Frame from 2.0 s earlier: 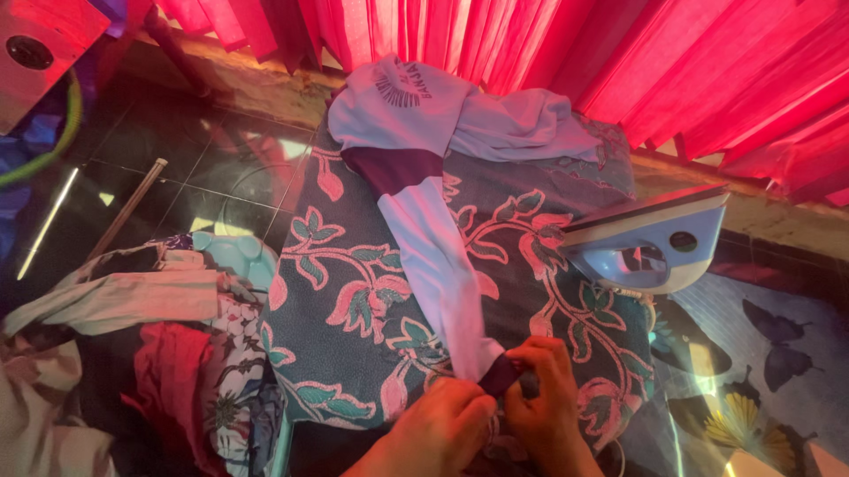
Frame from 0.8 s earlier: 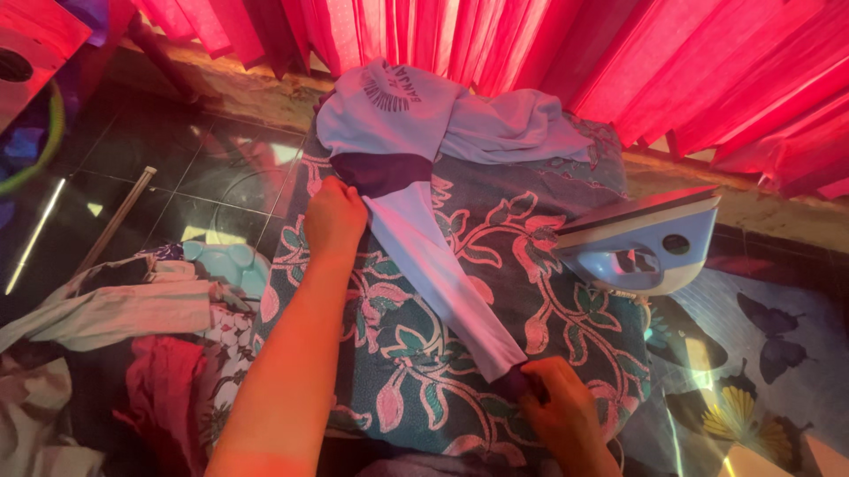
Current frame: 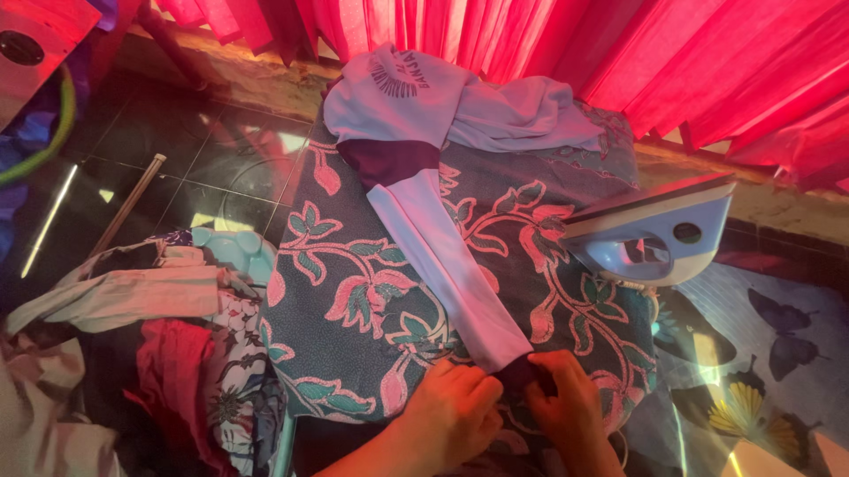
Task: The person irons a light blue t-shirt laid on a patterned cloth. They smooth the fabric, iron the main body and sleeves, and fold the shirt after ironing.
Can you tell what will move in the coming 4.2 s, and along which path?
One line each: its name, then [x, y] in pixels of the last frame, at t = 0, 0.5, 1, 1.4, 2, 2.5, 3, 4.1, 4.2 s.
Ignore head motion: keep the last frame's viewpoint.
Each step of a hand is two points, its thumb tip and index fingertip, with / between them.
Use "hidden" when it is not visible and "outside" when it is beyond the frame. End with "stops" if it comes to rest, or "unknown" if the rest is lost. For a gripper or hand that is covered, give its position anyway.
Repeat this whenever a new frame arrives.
left hand: [490, 406]/[490, 397] [455, 341]/[470, 327] [442, 335]/[452, 316] [428, 275]/[414, 282] [412, 277]/[400, 273] [416, 280]/[413, 264] [458, 312]/[456, 261] [461, 389]/[474, 376] [455, 397]/[472, 380]
right hand: [531, 380]/[537, 357] [541, 366]/[540, 344] [530, 376]/[532, 351] [532, 375]/[526, 360] [529, 387]/[525, 372] [511, 448]/[494, 418] [522, 406]/[509, 397] [510, 366]/[503, 362] [508, 365]/[501, 363]

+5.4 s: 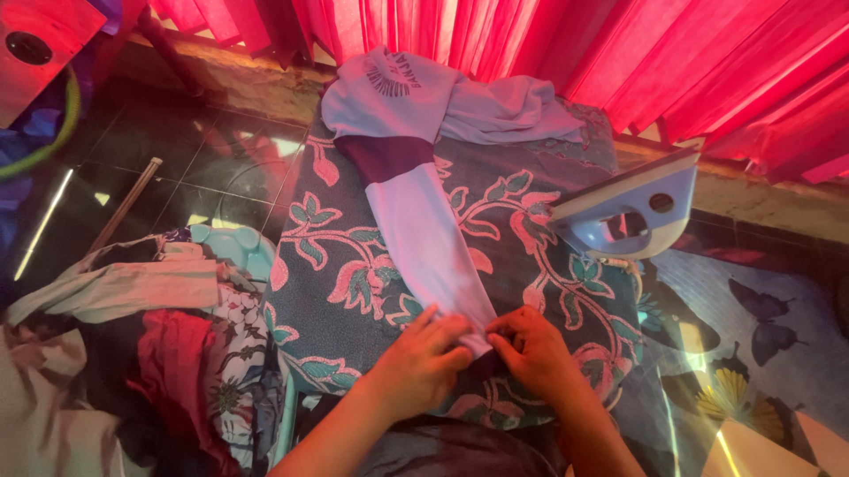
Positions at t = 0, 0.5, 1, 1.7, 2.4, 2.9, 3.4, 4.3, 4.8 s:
light blue long-sleeved shirt: [405, 152] [400, 149] [398, 147] [397, 148] [401, 148] [387, 150] [387, 154] [378, 148] [377, 148]
blue and white clothes iron: [631, 212] [631, 212] [631, 212] [631, 212] [631, 212] [533, 211] [450, 289] [440, 232] [444, 276]
left hand: [453, 374]/[468, 354] [457, 352]/[462, 341] [447, 351]/[456, 337] [445, 375]/[444, 360] [458, 361]/[435, 292] [433, 348]/[425, 323] [445, 403]/[444, 383] [357, 182]/[339, 173] [353, 185]/[345, 179]
right hand: [492, 338]/[492, 330] [487, 339]/[487, 331] [484, 341]/[483, 330] [474, 347]/[478, 326] [634, 261]/[672, 251] [534, 216]/[554, 202] [438, 258]/[448, 226] [430, 204]/[450, 187] [441, 256]/[455, 231]

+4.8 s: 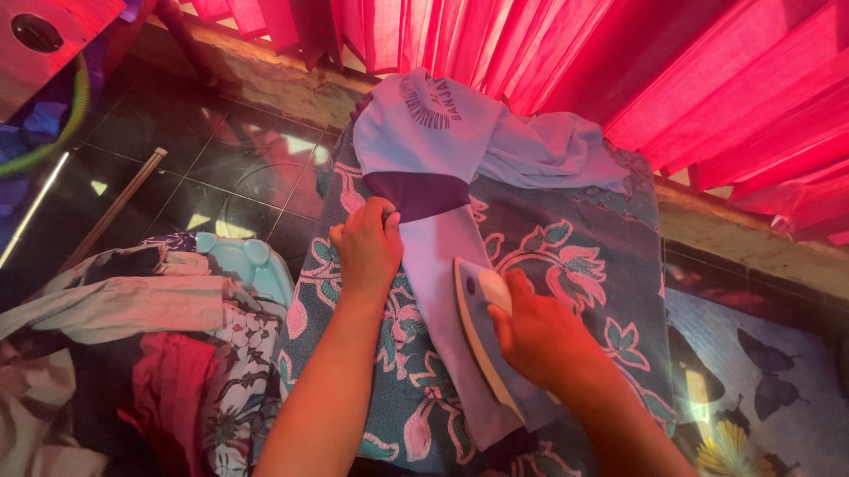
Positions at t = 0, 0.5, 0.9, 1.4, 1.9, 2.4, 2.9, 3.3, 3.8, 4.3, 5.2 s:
blue and white clothes iron: [503, 339] [498, 278] [487, 333] [468, 304] [456, 301] [464, 332] [451, 306] [466, 311] [460, 330] [484, 285] [464, 292]
left hand: [398, 217]/[390, 210] [390, 210]/[395, 203] [385, 215]/[397, 207] [382, 214]/[394, 203] [376, 210]/[383, 195] [361, 208]/[363, 190] [349, 209]/[346, 193] [390, 215]/[374, 197] [395, 220]/[381, 196] [386, 215]/[378, 195] [355, 201]/[352, 189]
right hand: [495, 310]/[509, 283] [489, 245]/[504, 222] [477, 310]/[491, 281] [453, 277]/[467, 248] [442, 276]/[458, 250] [444, 314]/[463, 284] [424, 283]/[444, 254] [449, 288]/[472, 266] [442, 316]/[457, 283] [466, 261]/[485, 237] [443, 272]/[456, 237]

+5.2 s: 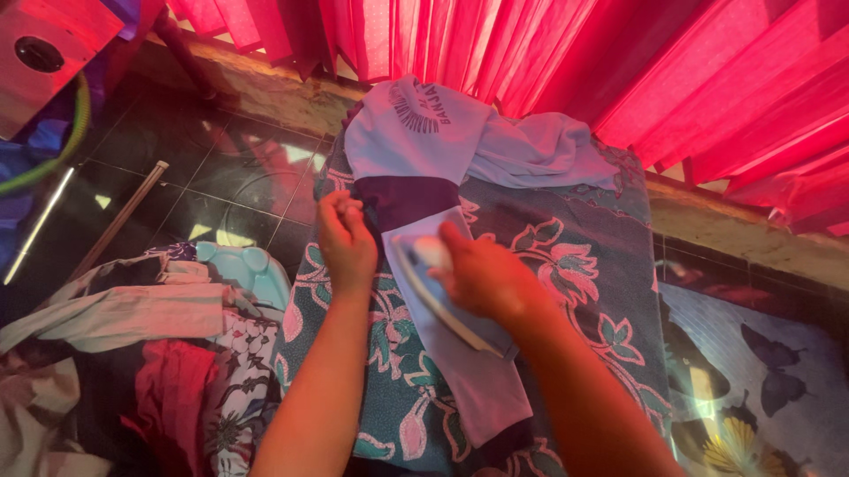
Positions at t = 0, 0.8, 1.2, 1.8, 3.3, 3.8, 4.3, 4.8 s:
blue and white clothes iron: [454, 290] [442, 268] [445, 312] [460, 285] [486, 351] [497, 340] [497, 361] [515, 376]
left hand: [349, 206]/[346, 194] [327, 201]/[327, 193] [334, 202]/[330, 194] [379, 216]/[377, 204] [400, 227]/[392, 214] stops
right hand: [435, 272]/[447, 237] [412, 264]/[432, 232] [420, 313]/[436, 276] [431, 281]/[458, 253] [466, 376]/[481, 339] [479, 366]/[492, 330] [492, 400]/[499, 364] [520, 437]/[520, 400]

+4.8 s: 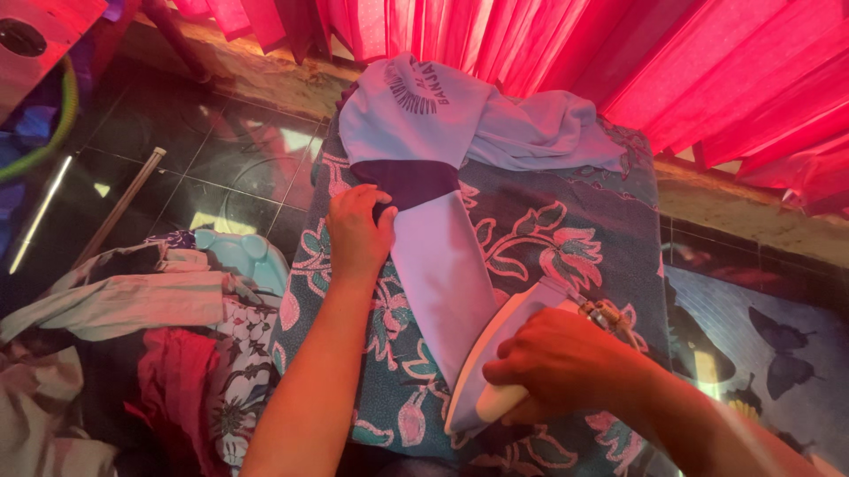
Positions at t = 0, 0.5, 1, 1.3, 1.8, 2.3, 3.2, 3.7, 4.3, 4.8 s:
light blue long-sleeved shirt: [428, 174] [431, 174] [428, 171] [427, 170] [422, 167] [420, 167] [418, 166] [417, 163] [413, 156] [409, 147]
blue and white clothes iron: [512, 360] [521, 355] [494, 316] [500, 370] [493, 283] [462, 288] [478, 247] [472, 245] [458, 231] [443, 222]
left hand: [395, 212]/[386, 200] [395, 212]/[387, 200] [392, 211]/[384, 197] [394, 211]/[385, 197] [390, 206]/[383, 194] [360, 197]/[358, 184] [350, 154]/[337, 140] [358, 159]/[352, 143] [354, 164]/[355, 139] [348, 155]/[354, 140]
right hand: [517, 422]/[517, 384] [522, 414]/[526, 372] [470, 335]/[490, 301] [494, 420]/[498, 378] [467, 277]/[498, 258] [433, 287]/[469, 266] [458, 212]/[486, 194] [450, 207]/[473, 191] [438, 196]/[458, 177] [421, 186]/[442, 164]

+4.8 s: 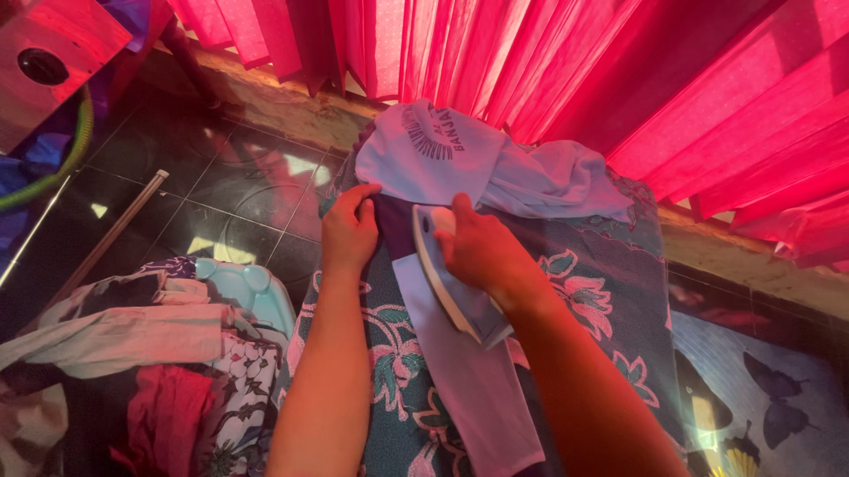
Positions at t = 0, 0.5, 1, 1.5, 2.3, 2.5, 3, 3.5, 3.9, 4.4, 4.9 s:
light blue long-sleeved shirt: [432, 199] [437, 209] [436, 209] [440, 192] [437, 194] [437, 203] [441, 195] [441, 191] [437, 210] [436, 200] [447, 189]
blue and white clothes iron: [460, 272] [464, 285] [454, 290] [437, 260] [433, 264] [448, 283] [442, 270] [433, 256] [444, 302] [428, 268] [436, 261]
left hand: [368, 200]/[373, 185] [360, 195]/[367, 181] [350, 181]/[366, 181] [359, 184]/[372, 187] [340, 183]/[354, 187] [364, 193]/[361, 199] [369, 200]/[359, 200] [366, 200]/[362, 197] [364, 196]/[363, 194] [334, 181]/[337, 182] [373, 201]/[360, 199]
right hand: [440, 236]/[461, 214] [445, 254]/[464, 229] [433, 260]/[451, 239] [410, 232]/[425, 203] [407, 235]/[423, 210] [424, 252]/[440, 225] [418, 245]/[432, 218] [405, 227]/[424, 201] [421, 273]/[439, 252] [401, 245]/[414, 215] [413, 226]/[433, 202]

